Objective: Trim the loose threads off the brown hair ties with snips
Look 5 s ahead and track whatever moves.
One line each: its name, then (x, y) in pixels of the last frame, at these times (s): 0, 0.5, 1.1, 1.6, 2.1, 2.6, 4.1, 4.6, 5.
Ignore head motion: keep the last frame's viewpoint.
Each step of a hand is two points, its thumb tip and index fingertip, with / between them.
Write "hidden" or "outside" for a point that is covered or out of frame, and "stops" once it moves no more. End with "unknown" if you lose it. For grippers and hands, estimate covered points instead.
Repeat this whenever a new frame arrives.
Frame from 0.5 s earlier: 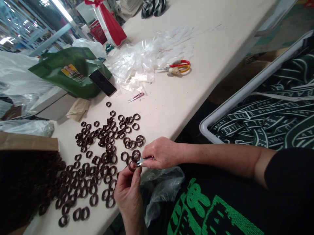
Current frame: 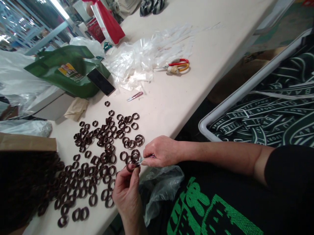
small metal thread snips: (145, 159) (144, 160) (142, 163) (141, 156) (146, 142) (148, 131) hidden hidden hidden
brown hair tie: (132, 166) (133, 167) (134, 168) (134, 168) (138, 193) hidden hidden hidden hidden
left hand: (136, 168)/(131, 171) (137, 169)/(132, 171) (138, 171)/(133, 170) (137, 169)/(133, 171) (138, 195)/(139, 197) (153, 194)/(153, 188) (81, 202)/(76, 197) (68, 188)/(68, 182) (69, 167)/(72, 166)
right hand: (142, 163)/(148, 162) (143, 163)/(149, 163) (142, 164)/(147, 165) (141, 157)/(149, 159) (145, 145)/(151, 149) (147, 133)/(151, 136) unknown

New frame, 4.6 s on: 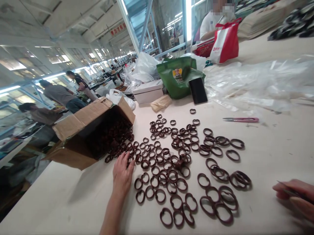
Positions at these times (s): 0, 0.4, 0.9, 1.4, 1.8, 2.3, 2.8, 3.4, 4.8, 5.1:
small metal thread snips: hidden hidden (296, 187) (262, 211) (286, 225) (278, 229) (276, 226) outside outside (274, 229)
brown hair tie: hidden (137, 144) (164, 152) (242, 215) outside (248, 232) (255, 234) (239, 231) outside outside
left hand: (133, 162)/(132, 156) (140, 146)/(140, 146) (166, 152)/(163, 152) (254, 223)/(229, 205) outside (240, 229)/(230, 218) outside (237, 234)/(235, 230) outside outside

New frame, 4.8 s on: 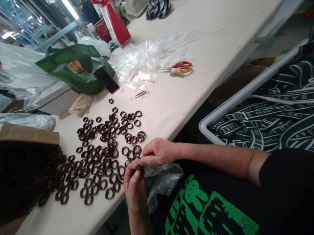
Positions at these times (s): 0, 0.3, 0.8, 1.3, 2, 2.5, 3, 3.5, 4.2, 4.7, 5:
small metal thread snips: (141, 159) (143, 153) (144, 159) (142, 179) (162, 192) (165, 178) (166, 175) (165, 175) (134, 171) (135, 171) (136, 169)
brown hair tie: (139, 169) (139, 168) (141, 175) (137, 187) (152, 187) hidden hidden hidden hidden hidden hidden
brown hair tie: (110, 193) (110, 193) (110, 193) (110, 193) (110, 193) (110, 193) (105, 194) (88, 203) (116, 183) (127, 176) (128, 175)
clear plastic bag: (163, 183) (163, 183) (163, 183) (163, 183) (158, 185) (155, 189) (154, 193) (152, 193) (162, 184) stops
left hand: (138, 170)/(138, 168) (139, 169)/(140, 169) (139, 176)/(141, 177) (137, 191)/(138, 189) (148, 190)/(152, 183) (150, 216)/(157, 206) (105, 199)/(107, 195) (87, 209)/(90, 206) (120, 186)/(119, 187) (130, 182)/(130, 183) (132, 182)/(132, 182)
right hand: (142, 162)/(149, 164) (142, 158)/(146, 162) (140, 173)/(141, 168) (143, 186)/(143, 183) (166, 198)/(164, 198) (169, 180)/(168, 185) (165, 177)/(167, 180) (165, 179)/(166, 182) (132, 179)/(141, 176) (134, 175)/(143, 173) (135, 174)/(143, 172)

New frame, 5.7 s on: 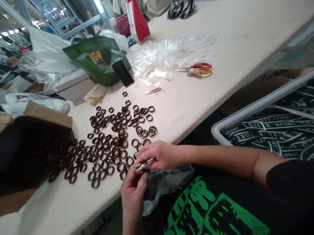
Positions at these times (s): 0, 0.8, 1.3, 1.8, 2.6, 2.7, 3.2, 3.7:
small metal thread snips: (145, 164) (162, 169) (164, 119) (168, 108) (135, 122) (133, 131) (146, 127) (139, 135)
pile of brown hair ties: (116, 139) (116, 139) (116, 139) (115, 141) (110, 142) (110, 146) (111, 145) (109, 147)
left hand: (146, 172)/(144, 174) (152, 195)/(152, 191) (98, 198)/(97, 188) (104, 154)/(97, 147) (90, 208)/(96, 197) unknown
right hand: (144, 168)/(138, 167) (164, 171)/(158, 173) (159, 122)/(159, 123) (161, 112)/(161, 113) (130, 126)/(130, 128) (126, 132)/(126, 133) (141, 130)/(138, 131) (133, 140)/(130, 141)

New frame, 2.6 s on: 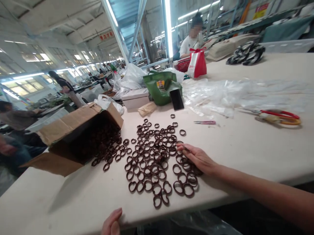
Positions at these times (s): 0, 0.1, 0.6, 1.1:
small metal thread snips: (186, 149) (182, 158) (203, 160) (191, 166)
clear plastic bag: (191, 225) (191, 225) (191, 225) outside
pile of brown hair ties: (157, 159) (158, 162) stops
right hand: (182, 152)/(177, 152) (178, 155)/(172, 156) (197, 162)/(188, 160) (185, 169)/(176, 167)

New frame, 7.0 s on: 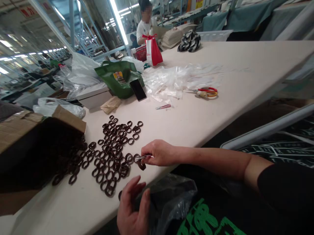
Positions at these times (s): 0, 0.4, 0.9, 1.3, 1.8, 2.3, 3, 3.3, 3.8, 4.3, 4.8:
small metal thread snips: (144, 157) (158, 160) (164, 142) (158, 172) (156, 168) (155, 167) (155, 168) (155, 168) (157, 167) (162, 153) (167, 152)
brown hair tie: (141, 164) (151, 171) (149, 172) (144, 171) (148, 170) (147, 170) (149, 170) (151, 169) stops
left hand: (146, 192)/(136, 182) (152, 174)/(148, 173) (149, 174)/(145, 176) (145, 174)/(142, 176) (149, 172)/(147, 176) (149, 172)/(147, 176) (151, 173)/(149, 175) (154, 173)/(150, 174) (154, 173)/(150, 174) (153, 171)/(151, 174) (154, 170)/(150, 174)
right hand: (144, 160)/(146, 162) (156, 168)/(159, 169) (162, 146)/(165, 151) (160, 175)/(162, 180) (155, 173)/(156, 174) (156, 172)/(159, 173) (156, 172)/(158, 173) (157, 171)/(158, 175) (160, 168)/(162, 176) (164, 151)/(163, 165) (158, 154)/(163, 157)

